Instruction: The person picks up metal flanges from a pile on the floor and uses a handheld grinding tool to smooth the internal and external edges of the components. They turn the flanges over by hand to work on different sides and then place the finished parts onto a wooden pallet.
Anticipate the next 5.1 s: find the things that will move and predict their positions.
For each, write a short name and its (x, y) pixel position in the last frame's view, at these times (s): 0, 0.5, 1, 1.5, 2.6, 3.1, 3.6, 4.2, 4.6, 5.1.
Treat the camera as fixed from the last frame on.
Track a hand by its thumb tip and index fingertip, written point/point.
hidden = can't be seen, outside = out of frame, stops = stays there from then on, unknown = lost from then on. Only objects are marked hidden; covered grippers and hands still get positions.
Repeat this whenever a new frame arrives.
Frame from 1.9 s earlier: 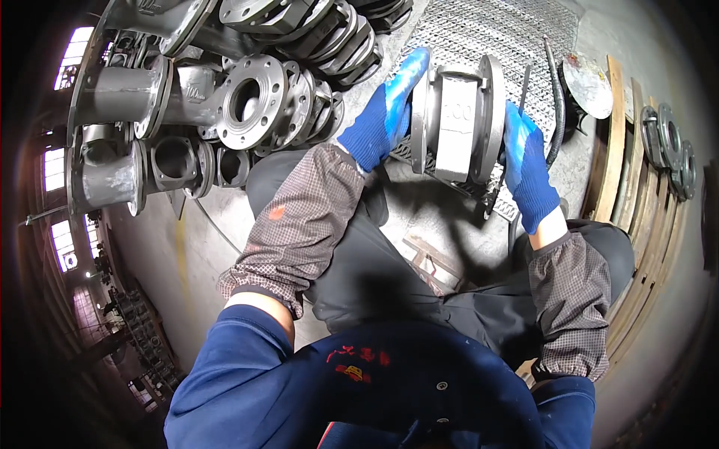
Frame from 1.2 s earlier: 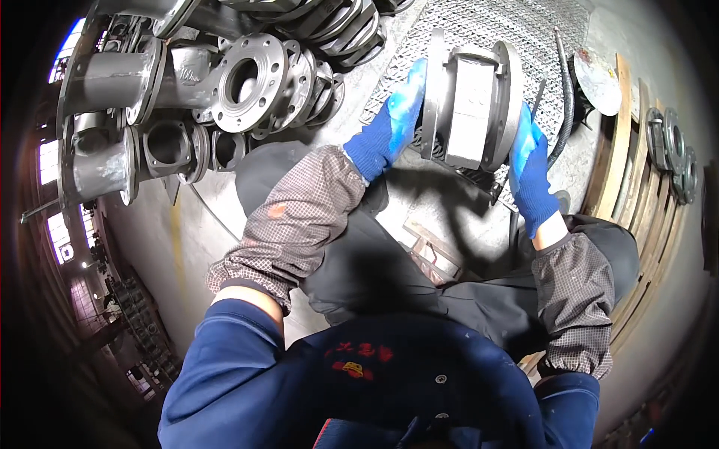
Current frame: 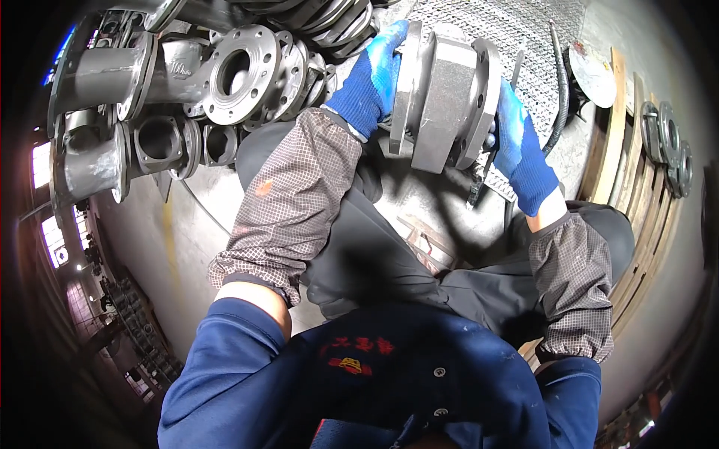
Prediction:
gray metal flanged valve body: (445, 101) (440, 95) (463, 123) (462, 94) (479, 79) (456, 70) (456, 61) (480, 69) (475, 106) (481, 129)
thin dark metal scraper tool: (497, 132) (493, 132) (505, 173) (504, 147) (554, 71) (533, 41) (498, 87) (553, 155) (613, 140) (584, 161)
left hand: (402, 20)/(419, 25) (383, 56)/(401, 59) (434, 87)/(446, 71) (403, 22)/(436, 29) (451, 17)/(465, 31) outside/(431, 11) (410, 4)/(430, 11) (442, 9)/(459, 31) (520, 121)/(504, 116) (458, 63)/(449, 50)
right hand: (505, 79)/(488, 100) (495, 101)/(467, 122) (503, 126)/(489, 107) (520, 92)/(497, 89) (526, 74)/(519, 61) (525, 38)/(495, 55) (489, 95)/(498, 85) (566, 103)/(535, 108) (604, 122)/(579, 118) (575, 137)/(557, 140)

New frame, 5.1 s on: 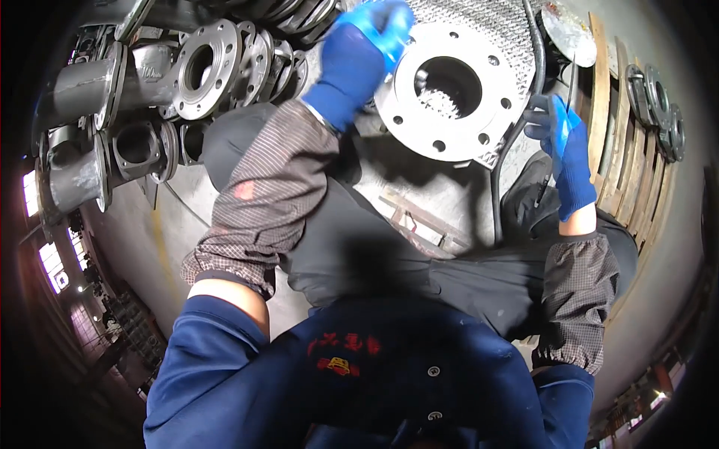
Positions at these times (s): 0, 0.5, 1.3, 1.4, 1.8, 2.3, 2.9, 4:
gray metal flanged valve body: (447, 92) (447, 94) (421, 97) (418, 94) (429, 97) (451, 93) (453, 108) (459, 104)
thin dark metal scraper tool: (565, 118) (539, 103) (549, 110) (546, 111) (520, 114) (518, 122) (512, 148) (482, 192)
left hand: (414, 27)/(404, 17) (398, 41)/(404, 47) (337, 49)/(356, 49) (330, 53)/(342, 52) (385, 66)/(378, 43) (433, 58)/(446, 35) (435, 63)/(444, 50) (488, 52)/(482, 44)
right hand: (552, 93)/(534, 100) (526, 85)/(515, 100) (516, 107)/(507, 84) (515, 103)/(507, 84) (507, 92)/(500, 99) (511, 87)/(500, 95) (512, 118)/(503, 123) (498, 149)/(488, 160)

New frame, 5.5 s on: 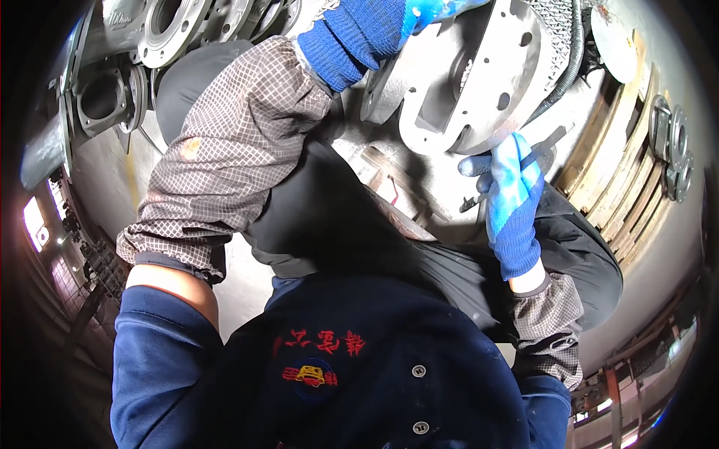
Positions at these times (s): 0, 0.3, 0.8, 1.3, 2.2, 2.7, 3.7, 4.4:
gray metal flanged valve body: (463, 76) (471, 80) (490, 76) (520, 87) (459, 64) (452, 69) (619, 211) (630, 234)
thin dark metal scraper tool: (519, 166) (518, 178) (531, 171) (535, 154) (539, 158) (539, 132) (642, 248) (620, 261)
left hand: outside outside outside/(460, 6) (548, 49)/(525, 42) outside (397, 1)/(392, 8) (603, 123)/(578, 128) (632, 184)/(620, 174)
right hand: (505, 142)/(492, 149) (530, 138)/(512, 129) (541, 132)/(513, 144) (557, 125)/(542, 104) (549, 90)/(534, 100) (535, 87)/(525, 106) (636, 232)/(625, 236) (621, 247)/(618, 244)

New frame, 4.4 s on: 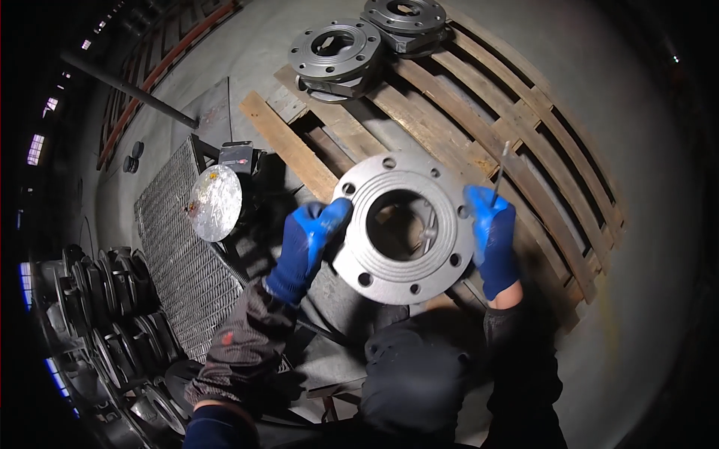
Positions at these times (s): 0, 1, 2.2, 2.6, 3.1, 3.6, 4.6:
gray metal flanged valve body: (402, 228) (464, 74) (463, 81) stops
gray metal flanged valve body: (81, 297) (81, 297) (81, 297) (81, 297) (81, 297) (115, 375) (201, 367)
thin dark metal scraper tool: (497, 189) (507, 120) (476, 276) (330, 331) (155, 354) (157, 373) (166, 340)
left hand: (341, 206)/(331, 226) (442, 127)/(436, 106) outside unknown
right hand: (473, 189)/(466, 196) (505, 86)/(497, 94) (454, 283)/(447, 279) (234, 366)/(235, 297) (149, 358)/(149, 341) (147, 372)/(155, 348) (160, 348)/(172, 334)

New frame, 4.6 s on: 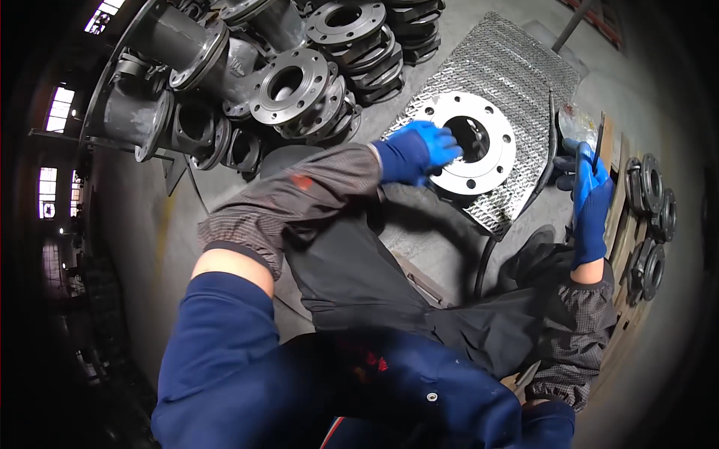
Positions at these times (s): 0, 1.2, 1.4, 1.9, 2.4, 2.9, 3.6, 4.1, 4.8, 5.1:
gray metal flanged valve body: (464, 143) (467, 144) (467, 144) (467, 144) (467, 144) (467, 144) (468, 142) (466, 141) (475, 141) (495, 138)
thin dark metal scraper tool: (595, 157) (559, 220) (550, 216) (523, 205) (540, 181) (547, 153) (548, 140) (534, 153) (532, 199) (537, 213)
left hand: (440, 172)/(466, 143) (435, 160)/(440, 121) (441, 164)/(440, 149) (422, 148)/(420, 136) (430, 161)/(432, 145) (445, 172)/(448, 152) (451, 108)/(445, 111) (421, 103)/(400, 112) (446, 123)/(433, 124) (486, 120)/(469, 111)
right hand: (587, 147)/(572, 145) (564, 157)/(545, 170) (544, 172)/(537, 160) (504, 197)/(495, 176) (520, 161)/(518, 144) (548, 152)/(547, 142) (550, 148)/(548, 142) (528, 156)/(523, 158) (528, 162)/(521, 177) (540, 171)/(529, 183)

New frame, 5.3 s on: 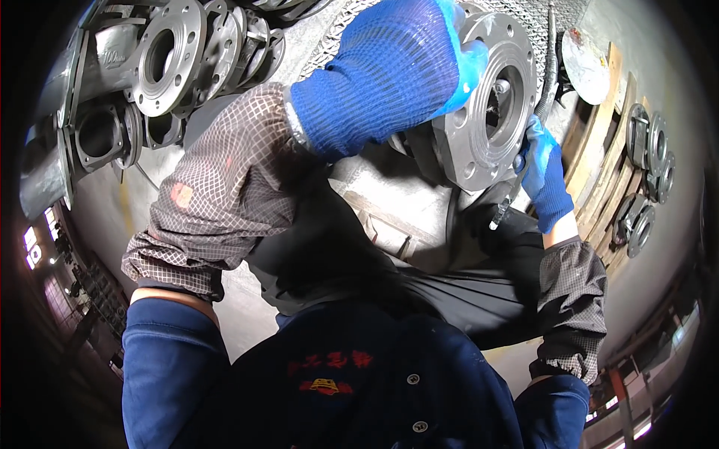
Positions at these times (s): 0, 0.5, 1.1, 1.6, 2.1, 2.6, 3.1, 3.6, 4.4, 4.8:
gray metal flanged valve body: (481, 103) (465, 90) (465, 90) (465, 90) (465, 90) (465, 90) (454, 64) (394, 69) (441, 131) (448, 129)
thin dark metal scraper tool: (522, 174) (550, 196) (597, 241) (540, 192) (469, 96) (518, 136) (545, 82) (492, 81) (497, 151) (487, 145)
grinder with black flexible shaft: (552, 51) (546, 56) (571, 92) (491, 71) (467, 62) (579, 109) (531, 80) (474, 87) (469, 148) (456, 144)
left hand: (480, 66)/(459, 40) outside/(448, 3) (490, 17)/(514, 74) (473, 16)/(516, 35) (484, 74)/(504, 83) outside (407, 7)/(380, 20) (380, 5)/outside (467, 40)/(446, 5) (471, 42)/(447, 7)
right hand: (532, 122)/(514, 115) (544, 96)/(546, 98) (561, 208)/(564, 173) (501, 185)/(500, 162) (440, 115)/(457, 109) (561, 120)/(529, 123) (523, 79)/(514, 84) (470, 74)/(461, 89) (472, 165)/(468, 137) (461, 159)/(456, 135)

